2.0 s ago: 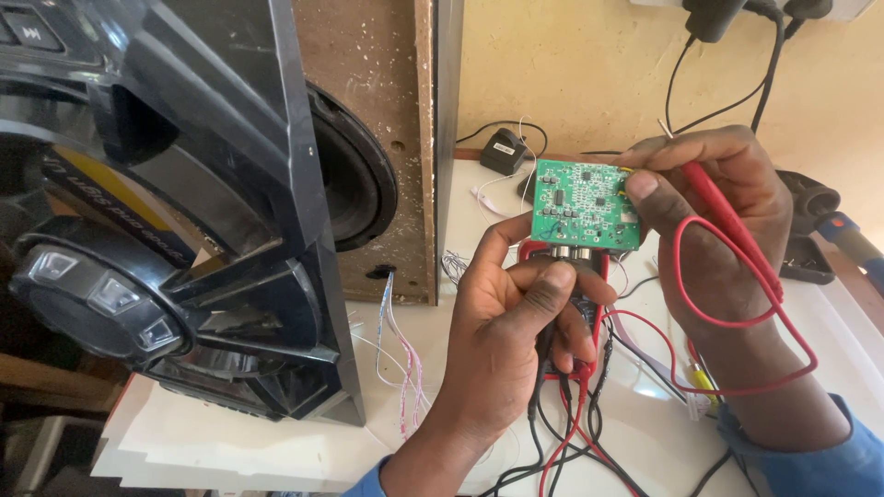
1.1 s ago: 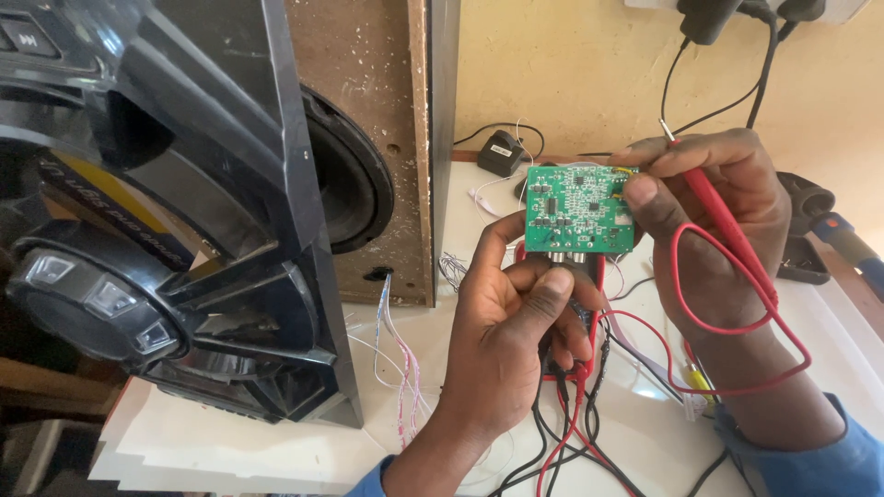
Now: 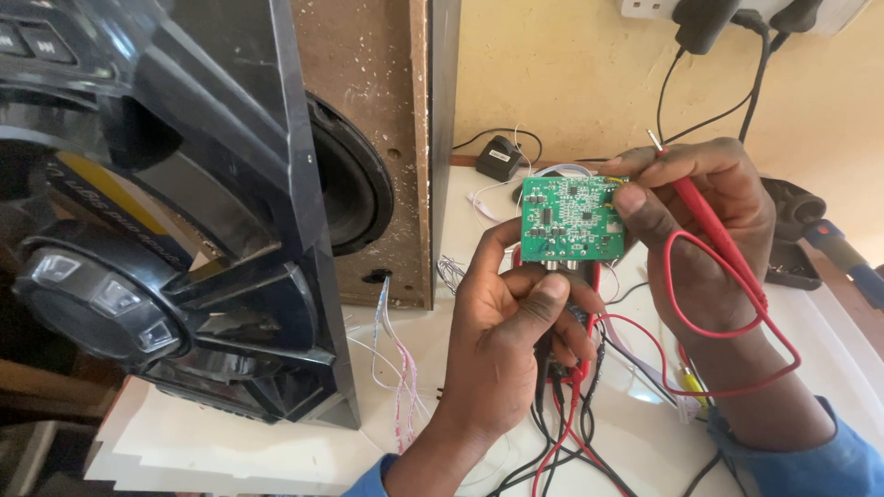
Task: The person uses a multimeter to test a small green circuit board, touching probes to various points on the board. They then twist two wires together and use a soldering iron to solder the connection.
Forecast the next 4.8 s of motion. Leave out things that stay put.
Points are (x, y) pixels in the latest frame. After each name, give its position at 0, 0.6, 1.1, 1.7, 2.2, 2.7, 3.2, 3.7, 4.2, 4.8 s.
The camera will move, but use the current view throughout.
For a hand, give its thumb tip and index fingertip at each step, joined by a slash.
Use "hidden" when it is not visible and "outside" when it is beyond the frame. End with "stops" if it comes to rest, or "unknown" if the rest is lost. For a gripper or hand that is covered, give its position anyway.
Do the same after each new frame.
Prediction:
small green circuit board: (572, 218) (571, 216) (555, 205) (551, 204) (556, 207) (555, 207) (547, 196) (513, 183) (530, 211) (503, 225)
red multimeter probe: (700, 213) (699, 215) (679, 211) (665, 213) (673, 213) (675, 213) (749, 182) (828, 145) (669, 318) (669, 318)
black multimeter probe: (541, 362) (541, 362) (532, 353) hidden hidden hidden hidden (521, 341) (505, 351) hidden
red digital multimeter: (573, 318) (573, 318) (573, 318) (573, 318) (573, 318) (573, 318) (573, 318) (573, 318) (573, 318) (554, 308)
left hand: (560, 278)/(557, 234) (559, 273)/(553, 234) (547, 265)/(537, 222) (541, 265)/(530, 220) (546, 269)/(532, 223) (545, 268)/(534, 224) (540, 263)/(522, 217) (515, 253)/(490, 198) (513, 272)/(505, 227) (494, 258)/(492, 246)
right hand: (620, 202)/(653, 184) (620, 198)/(653, 185) (606, 224)/(644, 182) (589, 243)/(627, 187) (609, 218)/(631, 181) (611, 217)/(635, 181) (666, 178)/(699, 141) (725, 134)/(743, 112) (672, 235)/(637, 217) (562, 285)/(555, 271)

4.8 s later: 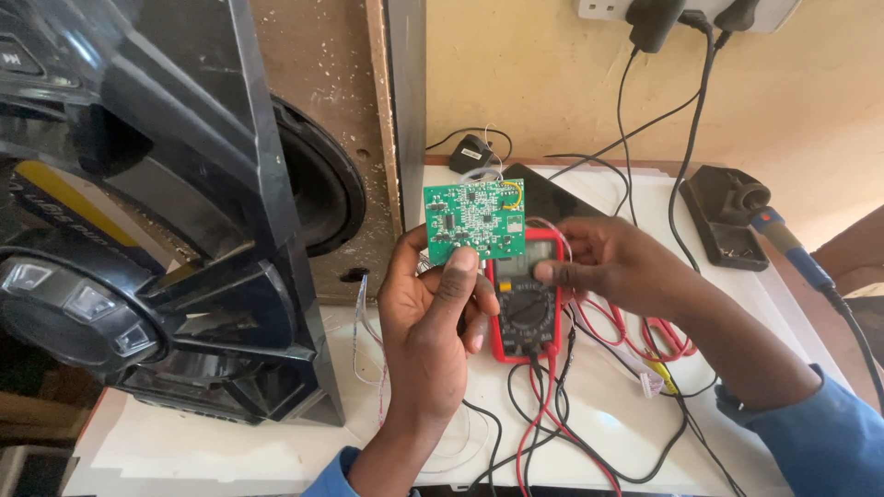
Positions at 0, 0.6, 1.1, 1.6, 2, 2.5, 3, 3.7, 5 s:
small green circuit board: (475, 221) (517, 283) (518, 305) (513, 307) (504, 301) (518, 305) stops
black multimeter probe: hidden hidden hidden hidden (489, 417) (502, 438) stops
red digital multimeter: (526, 297) (497, 215) stops
thin white wire: (552, 229) (552, 229) (552, 229) (559, 152) (654, 41) (656, 103) (660, 147) (536, 369) (511, 396)
left hand: (467, 252)/(466, 241) (505, 301)/(507, 290) (503, 319)/(508, 319) (504, 322)/(475, 284) (490, 334)/(480, 277) (540, 331)/(506, 270) (517, 309)/(531, 311) (542, 310)/(539, 312) (522, 285)/(515, 304)
right hand: (536, 277)/(529, 263) (515, 195)/(521, 192) (528, 221)/(530, 224) (564, 172)/(560, 178) (668, 56)/(666, 75) (729, 115)/(714, 129) (744, 212)/(722, 225) (599, 348)/(586, 348) (534, 281)/(537, 285)

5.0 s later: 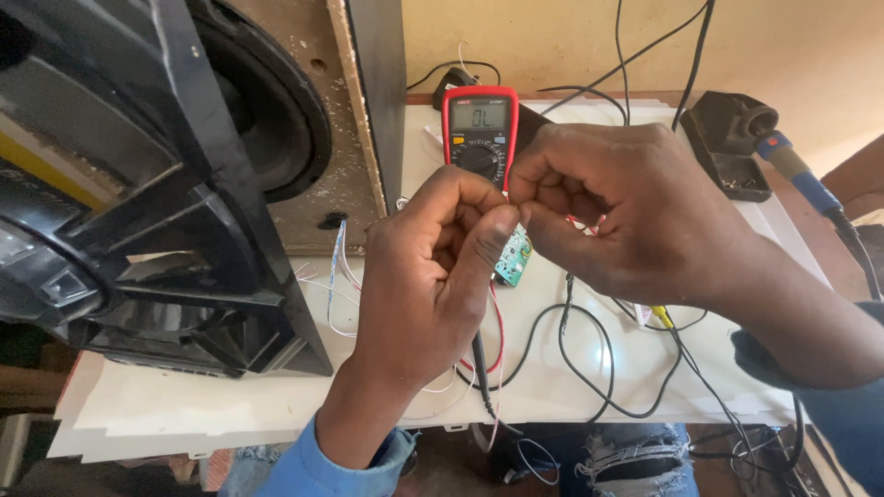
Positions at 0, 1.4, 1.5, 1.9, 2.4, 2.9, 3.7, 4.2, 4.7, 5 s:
thin white wire: (497, 331) (504, 412) (511, 405) (485, 452) (486, 377) (436, 347) (426, 383) (453, 231) (489, 324) (509, 296)
coil of silver solder wire: (418, 218) (418, 218) (418, 218) (418, 218) (418, 218) hidden hidden (482, 340) (509, 285) hidden
left hand: (508, 211)/(501, 236) (549, 261)/(546, 282) (544, 263)/(542, 283) (519, 279)/(514, 303) (505, 280)/(497, 302) (439, 246)/(447, 259) (383, 232)/(418, 233) (427, 243)/(442, 252) (475, 246)/(484, 257) (500, 268)/(506, 259)
right hand: (523, 212)/(527, 216) (565, 242)/(564, 257) (566, 240)/(564, 254) (644, 169)/(639, 174) (566, 205)/(572, 209) (472, 220)/(478, 227) (464, 256)/(477, 253) (475, 237)/(480, 229) (505, 262)/(501, 267) (526, 263)/(522, 277)

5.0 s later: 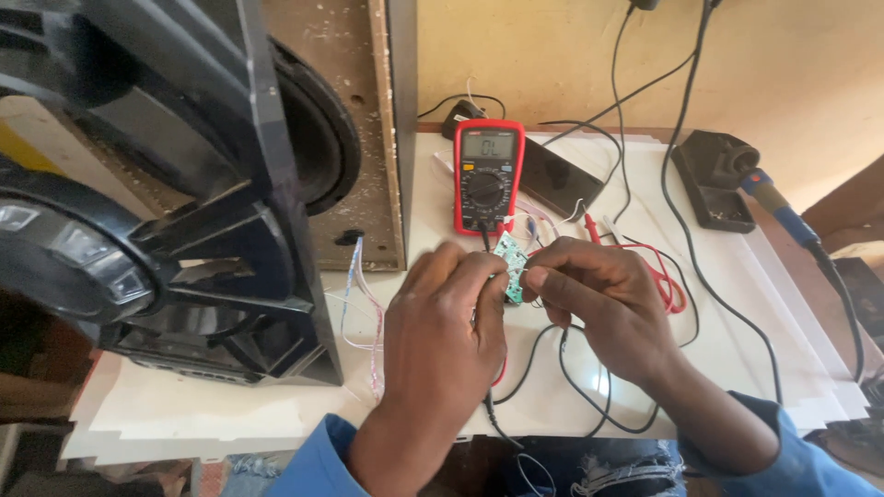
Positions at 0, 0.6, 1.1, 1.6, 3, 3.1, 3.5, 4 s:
thin white wire: (515, 309) (547, 266) (560, 302) (574, 290) (597, 297) (595, 299) (593, 321) (591, 292)
left hand: (508, 282)/(514, 275) (538, 300)/(536, 246) (547, 314)/(531, 240) (560, 331)/(562, 261) (577, 349)/(591, 294) (577, 349)/(591, 294) (579, 330)/(591, 326) (557, 328)/(562, 333)
right hand: (531, 279)/(527, 292) (553, 268)/(542, 285) (567, 298)/(572, 272) (588, 315)/(582, 323) (604, 307)/(605, 338) (604, 305)/(605, 336) (603, 301)/(597, 326) (600, 284)/(593, 306)

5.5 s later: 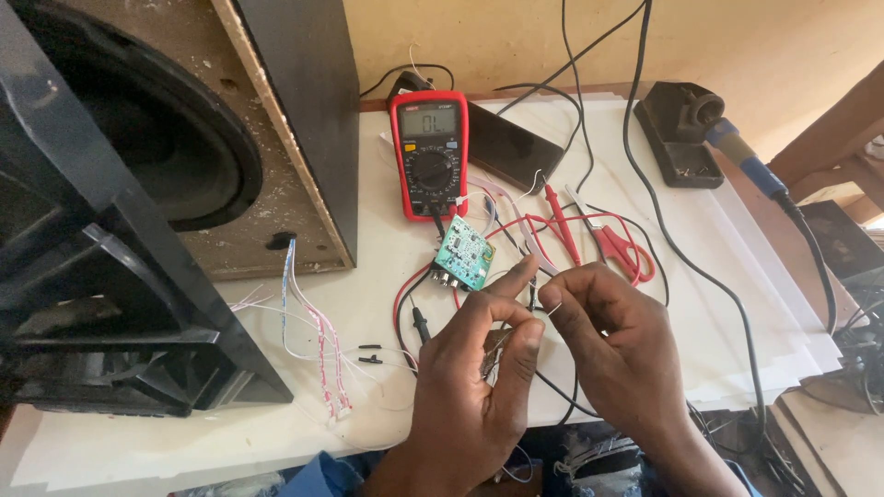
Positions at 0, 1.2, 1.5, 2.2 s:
thin white wire: (551, 308) (543, 312) (563, 316) (560, 332)
coil of silver solder wire: (493, 352) (487, 366) (491, 362) (492, 370)
blue and grey soldering iron: (742, 155) (818, 95) (795, 112) (640, 232)
left hand: (533, 331)/(533, 327) (541, 340)/(535, 340) (547, 341)/(538, 341) (543, 350)/(537, 350)
right hand: (550, 291)/(549, 308) (813, 130)/(801, 147) unknown

